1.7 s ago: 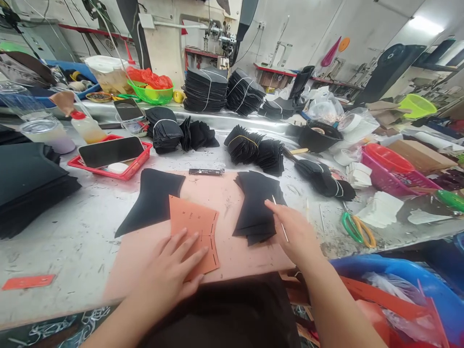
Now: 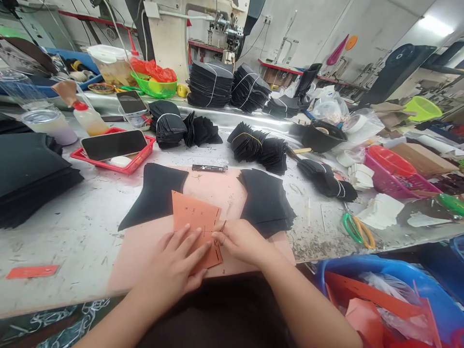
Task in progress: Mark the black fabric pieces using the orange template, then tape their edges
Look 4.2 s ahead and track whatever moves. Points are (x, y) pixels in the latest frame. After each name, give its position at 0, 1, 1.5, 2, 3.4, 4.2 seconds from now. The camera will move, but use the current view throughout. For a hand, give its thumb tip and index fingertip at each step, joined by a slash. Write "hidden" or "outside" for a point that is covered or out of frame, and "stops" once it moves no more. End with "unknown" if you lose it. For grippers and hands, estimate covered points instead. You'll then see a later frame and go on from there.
orange pattern template: (196, 229) (153, 254) (132, 244) hidden (190, 226) (189, 226)
thin silver marking pen: (223, 228) (222, 203) (196, 196) (201, 255) (221, 215) (224, 206)
curved black fabric piece: hidden (199, 234) (267, 198) stops
curved black fabric piece: (156, 193) (156, 193) (156, 193) (169, 241) hidden hidden
left hand: (201, 262)/(209, 243) (158, 292)/(170, 267) (129, 292)/(141, 259) unknown
right hand: (212, 230)/(211, 235) (217, 214)/(222, 215) (201, 204)/(198, 207) (199, 257)/(192, 260) (208, 216)/(207, 226) (212, 203)/(211, 214)

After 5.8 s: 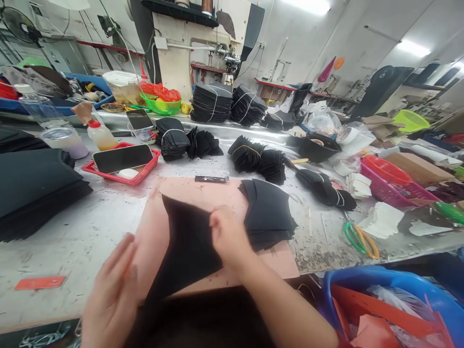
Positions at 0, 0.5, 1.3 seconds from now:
orange pattern template: (130, 266) (192, 240) (193, 238)
thin silver marking pen: hidden (291, 211) (219, 230)
curved black fabric piece: (187, 246) (265, 211) (270, 208)
left hand: (140, 272)/(147, 244) (196, 276)/(202, 257) (198, 269)/(204, 256)
right hand: (221, 221)/(212, 224) (287, 201)/(278, 197) (210, 231)/(209, 239)

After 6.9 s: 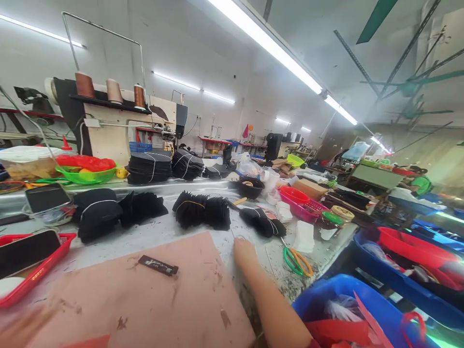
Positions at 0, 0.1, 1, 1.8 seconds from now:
slim black pen refill box: (158, 265) (158, 265) (220, 257) (304, 222)
right hand: (234, 245)/(233, 245) (234, 248)/(235, 246) (261, 267)/(253, 269) (308, 215)/(307, 220)

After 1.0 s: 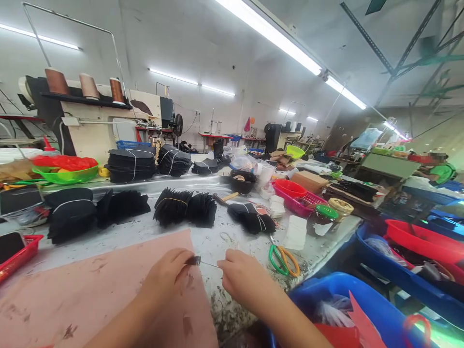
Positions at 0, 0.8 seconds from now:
slim black pen refill box: (188, 261) (286, 220)
left hand: (184, 264)/(193, 259) (226, 237)/(231, 231)
right hand: (227, 273)/(220, 275) (289, 213)/(289, 217)

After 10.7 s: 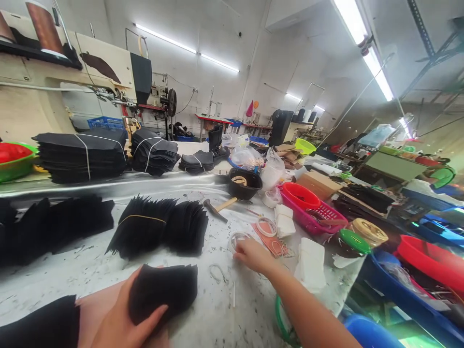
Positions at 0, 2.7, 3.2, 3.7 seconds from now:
stack of small black fabric pieces: (164, 290) outside stops
thin white tape roll: (240, 243) (240, 280) stops
left hand: (160, 298)/(140, 269) outside unknown

